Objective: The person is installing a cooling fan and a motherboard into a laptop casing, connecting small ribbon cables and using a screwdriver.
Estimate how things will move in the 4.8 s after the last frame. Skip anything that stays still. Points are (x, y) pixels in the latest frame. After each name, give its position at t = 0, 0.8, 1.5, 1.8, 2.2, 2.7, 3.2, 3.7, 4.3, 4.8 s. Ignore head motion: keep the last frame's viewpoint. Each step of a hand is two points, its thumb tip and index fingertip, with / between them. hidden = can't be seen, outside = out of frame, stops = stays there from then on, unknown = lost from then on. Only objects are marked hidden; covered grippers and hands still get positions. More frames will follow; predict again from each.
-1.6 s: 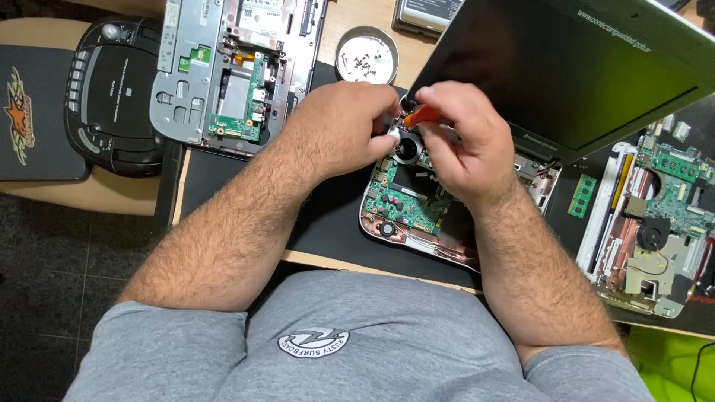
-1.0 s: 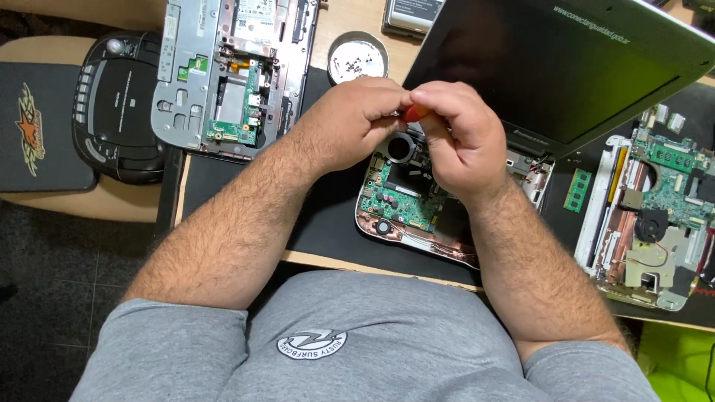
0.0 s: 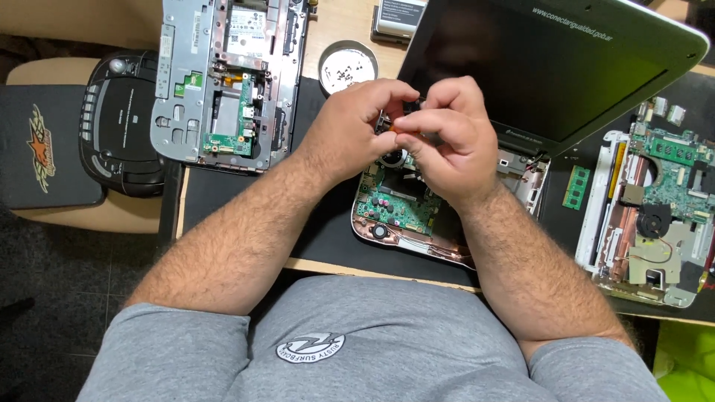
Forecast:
orange-handled screwdriver: (400, 126) (400, 123) (409, 124) (408, 130) (406, 128) (406, 125) (409, 123) (411, 120) (421, 120) (436, 116)
left hand: (404, 134)/(417, 93) (390, 138)/(418, 79) (395, 134)/(420, 79) (400, 142)/(419, 85) (395, 137)/(416, 86) (393, 134)/(415, 74) (392, 132)/(416, 80) (393, 131)/(413, 82) (364, 107)/(380, 95) (384, 121)/(385, 120)
right hand: (400, 133)/(401, 119) (413, 127)/(400, 112) (412, 138)/(405, 106) (401, 136)/(404, 109) (395, 140)/(402, 112) (404, 139)/(400, 107) (407, 129)/(401, 103) (413, 125)/(407, 98) (416, 123)/(423, 95) (444, 121)/(455, 90)

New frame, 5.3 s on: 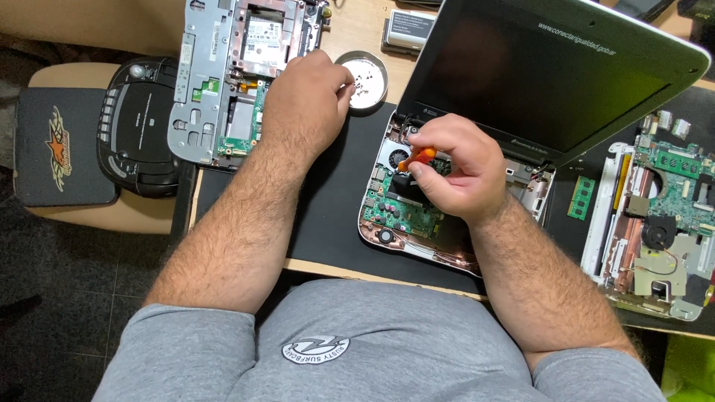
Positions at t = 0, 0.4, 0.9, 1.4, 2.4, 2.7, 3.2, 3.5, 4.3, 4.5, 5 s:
orange-handled screwdriver: (418, 159) (411, 161) (405, 167) (410, 162) (408, 164) (410, 162) (405, 167) (412, 172) (406, 167) stops
left hand: (351, 89)/(344, 88) (360, 91)/(356, 86) (398, 173)/(403, 163) (400, 173)/(398, 166) (419, 180)/(399, 165) (403, 172)/(389, 164) (408, 179)/(403, 172) (412, 181)/(401, 167) (404, 178)/(400, 165) (401, 175)/(389, 171) (404, 174)/(399, 168)
right hand: (410, 161)/(412, 142) (402, 165)/(403, 146) (398, 169)/(395, 155) (401, 167)/(404, 140) (397, 176)/(397, 147) (411, 165)/(399, 151) (407, 164)/(396, 159) (397, 178)/(402, 164) (399, 171)/(397, 155) (409, 163)/(396, 160) (406, 164)/(399, 152)

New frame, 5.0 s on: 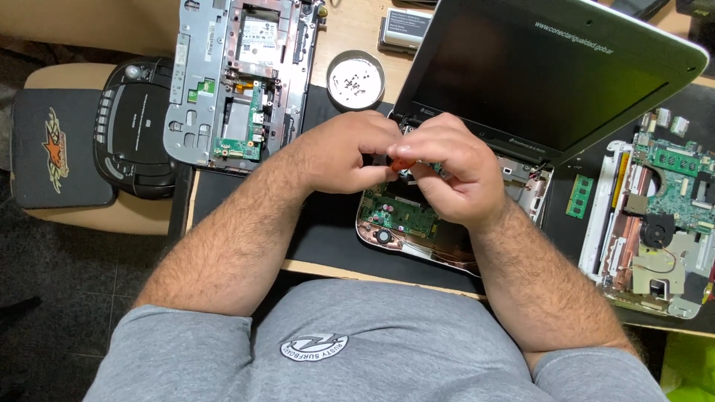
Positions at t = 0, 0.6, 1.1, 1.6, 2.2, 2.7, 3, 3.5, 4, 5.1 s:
orange-handled screwdriver: (402, 163) (400, 166) (407, 160) (404, 167) (401, 165) (407, 159) (454, 148) (432, 159) (431, 155) (416, 164)
left hand: (401, 174)/(397, 168) (383, 151)/(386, 149) (380, 170)/(388, 153) (382, 167)/(389, 150) (382, 168)/(391, 149) (383, 168)/(392, 148) (386, 180)/(396, 150) (386, 176)/(398, 148) (382, 179)/(396, 147) (379, 173)/(400, 140)
right hand: (403, 165)/(395, 153) (408, 159)/(392, 157) (414, 158)/(397, 148) (410, 166)/(391, 156) (399, 168)/(394, 153) (411, 156)/(398, 143) (452, 145)/(437, 139) (417, 167)/(416, 155) (412, 157)/(417, 159) (399, 177)/(409, 150)

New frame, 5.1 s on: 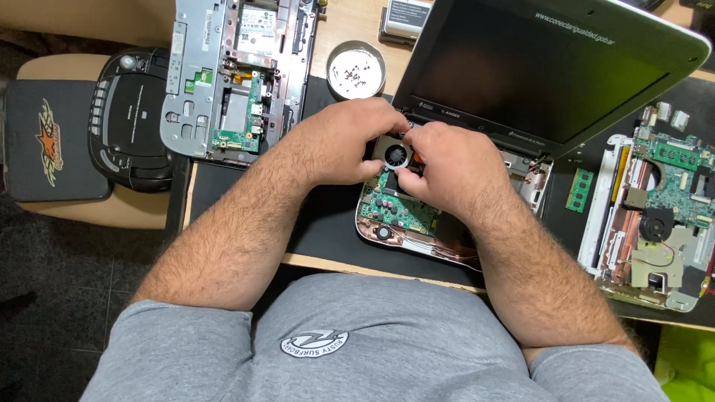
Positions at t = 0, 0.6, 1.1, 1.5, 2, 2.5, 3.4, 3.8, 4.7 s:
orange-handled screwdriver: (418, 157) (428, 149) (407, 156) (400, 164) (398, 161) (393, 169) (389, 167) (392, 166) (400, 162)
left hand: (381, 166)/(403, 133) (384, 150)/(395, 142) (394, 139)/(394, 143) (392, 145)/(389, 144) (395, 153)/(399, 142) (400, 152)/(395, 142) (401, 147)/(394, 141) (398, 149)/(398, 141) (401, 143)/(404, 141)
right hand: (401, 171)/(411, 143) (425, 158)/(406, 145) (398, 161)/(398, 144) (390, 168)/(385, 153) (390, 168)/(389, 150) (403, 162)/(374, 158) (395, 169)/(383, 158) (394, 176)/(386, 173) (396, 167)/(394, 152)

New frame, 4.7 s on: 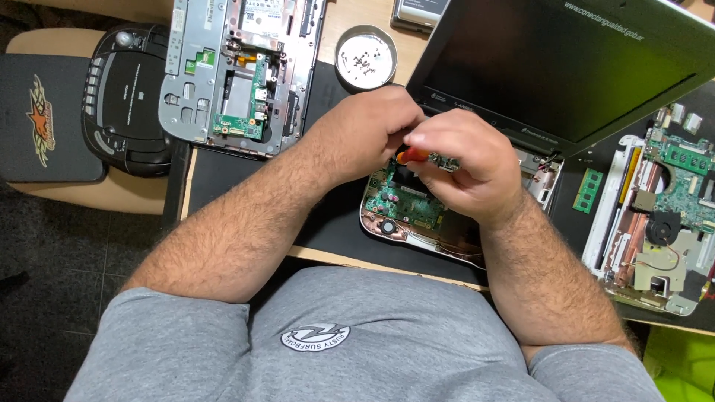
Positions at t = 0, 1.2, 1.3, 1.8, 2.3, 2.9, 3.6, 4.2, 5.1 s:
left hand: (410, 135)/(414, 133) (390, 153)/(399, 138) (395, 148)/(401, 136) (409, 142)/(404, 139) (412, 144)/(408, 132) (408, 143)/(406, 131) (406, 143)/(404, 130) (404, 137)/(405, 128) (407, 138)/(400, 137)
right hand: (406, 160)/(406, 145) (410, 160)/(403, 151) (415, 157)/(398, 157) (409, 157)/(402, 153) (409, 163)/(399, 158) (406, 167)/(406, 166) (416, 154)/(398, 161) (417, 157)/(395, 160) (407, 178)/(395, 164)

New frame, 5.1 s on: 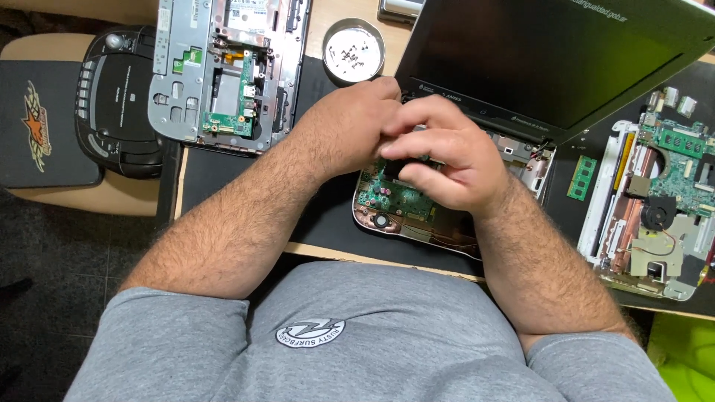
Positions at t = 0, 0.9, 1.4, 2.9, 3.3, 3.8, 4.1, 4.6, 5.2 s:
orange-handled screwdriver: hidden (402, 147) hidden (448, 130) (486, 114) (467, 122) (476, 124) (463, 132) (461, 130)
small silver cooling fan: hidden hidden (393, 138) (415, 134) (455, 104) (423, 120) (422, 118) (406, 124) (411, 126)
left hand: (398, 130)/(392, 129) (399, 120)/(392, 120) (365, 142)/(390, 120) (413, 139)/(425, 130) (387, 98)/(386, 37) (407, 138)/(421, 86) (406, 140)/(415, 80) (399, 140)/(413, 80) (395, 145)/(413, 91)
right hand: (397, 169)/(384, 155) (426, 134)/(402, 140) (402, 169)/(406, 118) (418, 144)/(418, 134) (454, 133)/(466, 92) (422, 139)/(440, 99) (426, 132)/(450, 103) (418, 144)/(433, 119) (410, 145)/(431, 109)

